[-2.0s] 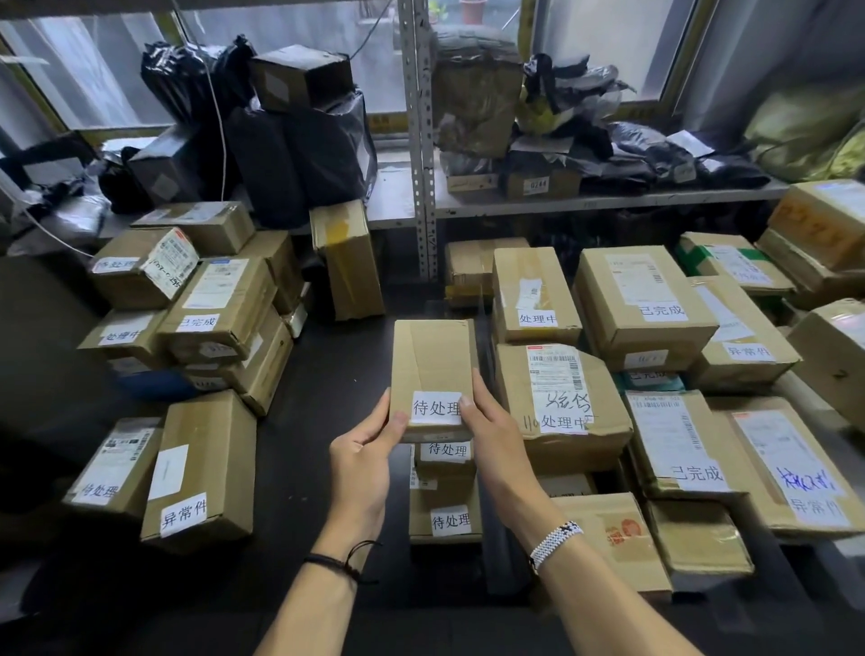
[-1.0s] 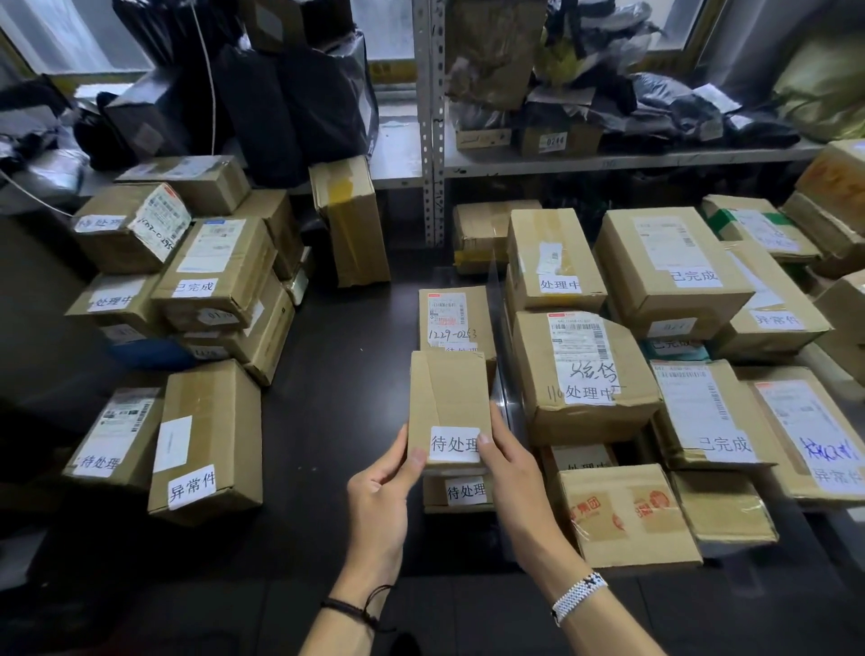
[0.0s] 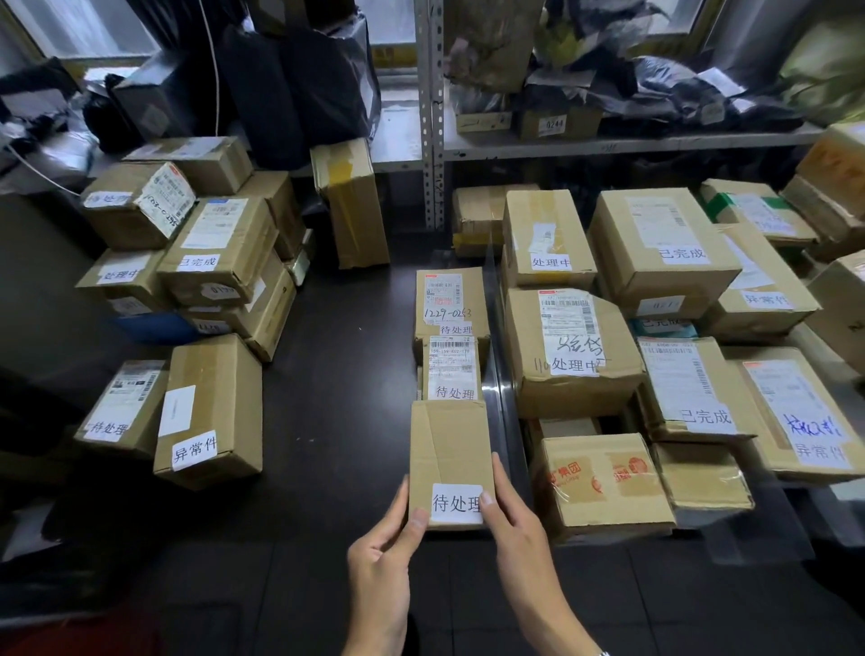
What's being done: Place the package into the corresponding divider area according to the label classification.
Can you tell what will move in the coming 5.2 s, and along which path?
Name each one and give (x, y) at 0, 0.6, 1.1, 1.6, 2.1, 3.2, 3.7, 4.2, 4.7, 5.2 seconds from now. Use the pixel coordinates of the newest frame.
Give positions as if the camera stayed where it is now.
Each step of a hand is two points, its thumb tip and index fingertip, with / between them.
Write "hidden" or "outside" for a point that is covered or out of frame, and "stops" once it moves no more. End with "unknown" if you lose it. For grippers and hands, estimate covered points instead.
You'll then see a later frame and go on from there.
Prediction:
plain cardboard box labeled 待处理: (450, 463) (454, 455) (455, 442) (451, 435) stops
long taped cardboard box labeled 异常件: (210, 408) (210, 408) (210, 408) (210, 408) (210, 408) (611, 264) outside outside outside outside
left hand: (430, 517)/(416, 482) (436, 500)/(425, 469) (437, 482)/(425, 453) (420, 479)/(401, 451) (147, 430)/(142, 423) (544, 276)/(528, 240) outside outside (853, 369)/(841, 352) (564, 320)/(546, 294)
right hand: (479, 492)/(488, 451) (483, 479)/(489, 444) (485, 465)/(491, 434) (436, 454)/(476, 406) (208, 412)/(237, 383) (638, 287)/(644, 235) outside outside outside/(864, 356) (593, 290)/(575, 258)

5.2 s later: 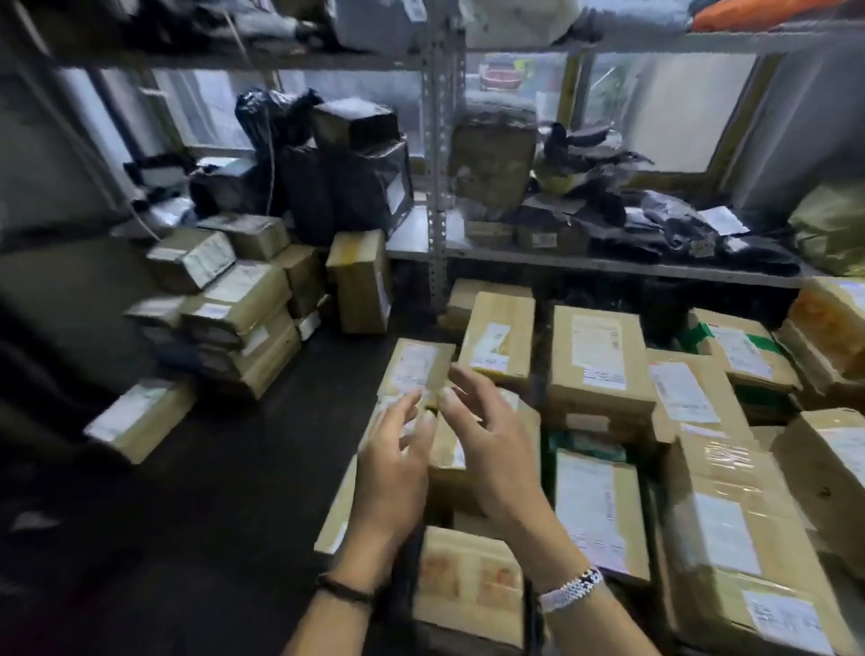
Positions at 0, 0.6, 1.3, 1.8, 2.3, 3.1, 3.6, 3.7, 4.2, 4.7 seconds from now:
small worn cardboard box labeled 待处理: (189, 260) (189, 260) (187, 250) (236, 219) (394, 314) (422, 346) stops
cardboard box with blue-marked waybill labeled 已完成: (235, 302) (235, 302) (235, 302) (235, 302) (235, 302) (235, 302) (235, 302) (235, 302) (240, 285) (283, 281)
left hand: (430, 414)/(429, 389) (157, 277)/(160, 274) (154, 237)/(172, 248) (190, 215)/(221, 225) (366, 316)/(379, 302) (398, 336)/(408, 333) (258, 287)/(263, 281) (219, 284)/(224, 277) (201, 295)/(213, 277) (250, 295)/(254, 274)
right hand: (440, 392)/(444, 363) (183, 277)/(212, 277) (180, 241)/(196, 229) (250, 216)/(255, 190) (407, 311)/(401, 292) (437, 341)/(438, 339) (294, 291)/(327, 276) (261, 289)/(291, 286) (249, 290)/(261, 284) (299, 286)/(304, 276)

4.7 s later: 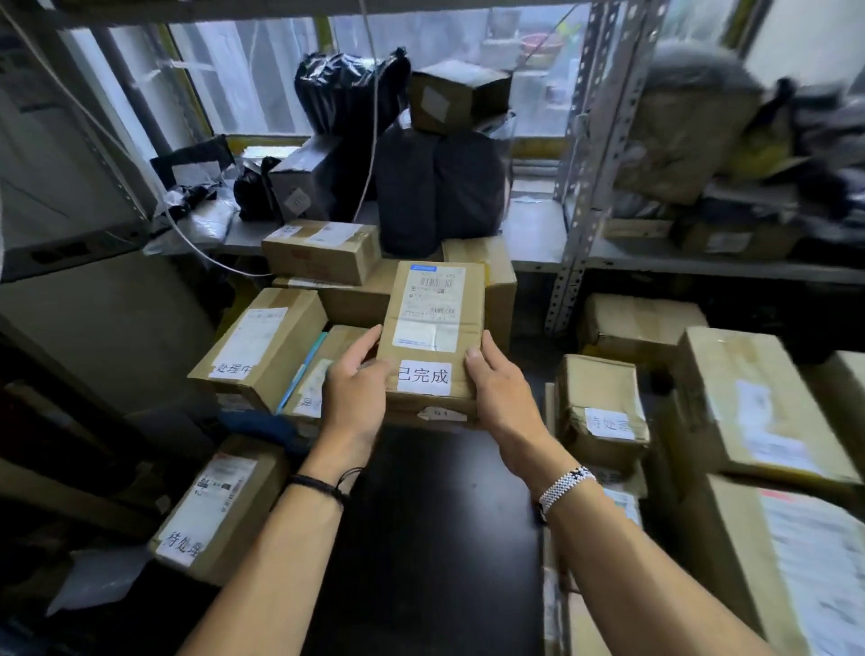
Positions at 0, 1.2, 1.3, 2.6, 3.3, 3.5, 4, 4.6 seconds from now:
cardboard box with blue-marked waybill labeled 已完成: (432, 335) outside outside hidden hidden hidden outside outside
small cardboard box labeled 异常件: (322, 379) (322, 379) (322, 379) (322, 379) (352, 376) (366, 385) (532, 408) outside
left hand: (391, 362)/(387, 327) outside outside (406, 429)/(393, 405) (321, 418)/(312, 390) (342, 419)/(327, 387) (516, 482)/(493, 426) outside
right hand: (466, 346)/(459, 325) outside outside (466, 430)/(487, 389) (369, 398)/(369, 371) (385, 408)/(382, 374) (576, 456)/(568, 398) outside

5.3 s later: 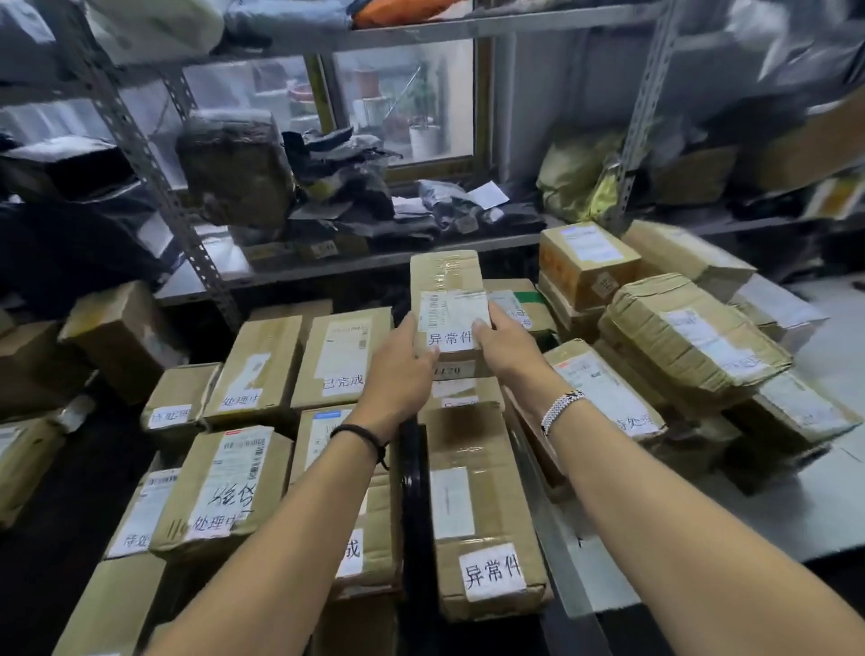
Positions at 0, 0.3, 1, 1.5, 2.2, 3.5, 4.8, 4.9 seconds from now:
small cardboard box labeled 异常件: (450, 311) (452, 344) stops
cardboard box labeled 处理中: outside outside outside outside outside outside (44, 611) (45, 611)
left hand: (435, 339)/(435, 311) (441, 370)/(433, 347) (329, 346)/(329, 320) outside/(12, 420) outside outside outside outside
right hand: (476, 317)/(467, 303) (477, 348)/(468, 336) (451, 332)/(466, 307) (113, 376)/(154, 346) outside outside outside/(5, 594) outside

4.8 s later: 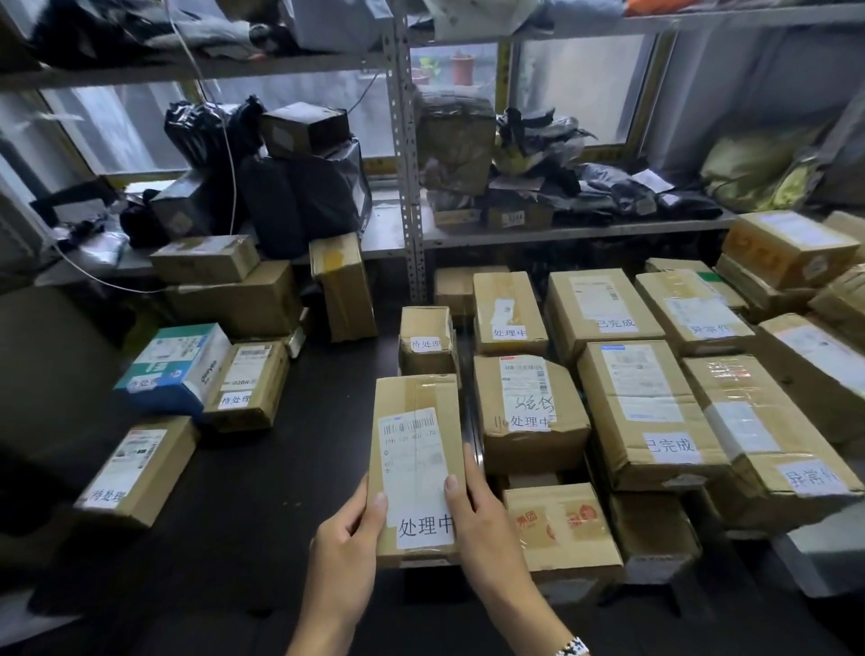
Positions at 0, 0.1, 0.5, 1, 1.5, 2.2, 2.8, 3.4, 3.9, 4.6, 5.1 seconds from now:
cardboard box labeled 处理中: (418, 467) (420, 467) (476, 440) (515, 404) (499, 291) (515, 293) stops
teal and blue box: (173, 369) (173, 369) (173, 369) (173, 369) (173, 369) (173, 369) (173, 369) (170, 351) (239, 309) (407, 332) (430, 389)
left hand: (384, 494)/(390, 463) (385, 493)/(389, 462) (457, 465)/(457, 437) (516, 415)/(521, 398) (492, 288)/(506, 289) (427, 290)/(424, 293) (115, 349)/(127, 353) (124, 347)/(142, 354) (186, 303)/(209, 306) (362, 312)/(385, 322) (388, 367)/(409, 381)
right hand: (450, 473)/(456, 435) (453, 472)/(459, 435) (522, 450)/(535, 406) (574, 399)/(569, 371) (540, 276)/(527, 279) (490, 239)/(505, 220) (176, 345)/(199, 341) (174, 344)/(185, 337) (242, 295)/(249, 288) (427, 311)/(419, 307) (448, 363)/(438, 362)

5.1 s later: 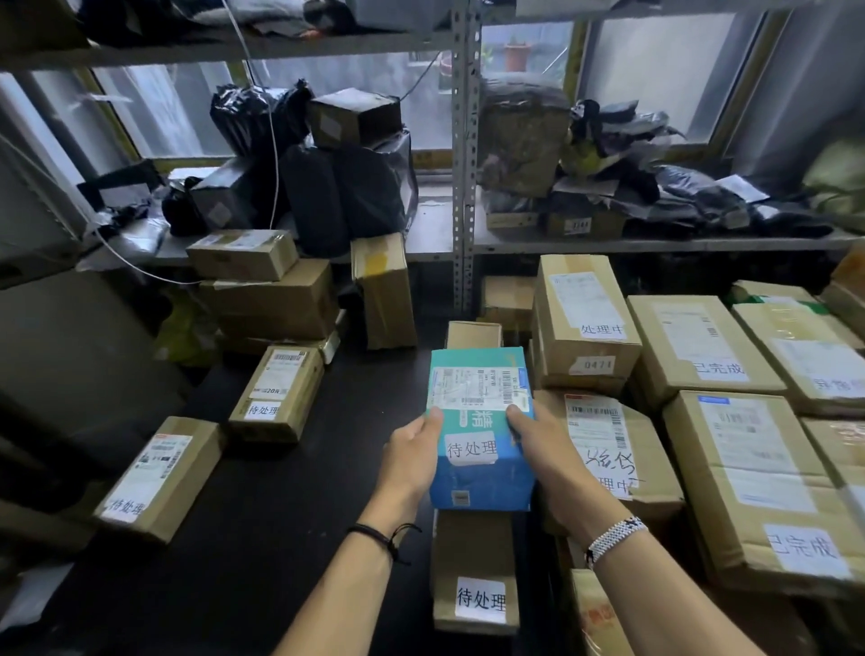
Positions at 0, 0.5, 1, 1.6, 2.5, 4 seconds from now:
flat cardboard box with waybill labeled 待处理: (277, 391) (277, 391) (277, 391) (279, 385) (383, 605) (488, 506)
left hand: (439, 405)/(461, 422) (438, 399)/(457, 409) (273, 388)/(282, 381) (256, 389)/(262, 380) (341, 636)/(345, 585) (454, 547)/(436, 485)
right hand: (510, 406)/(498, 402) (502, 398)/(527, 365) (285, 393)/(309, 372) (286, 390)/(290, 379) (412, 620)/(410, 572) (508, 577)/(541, 500)

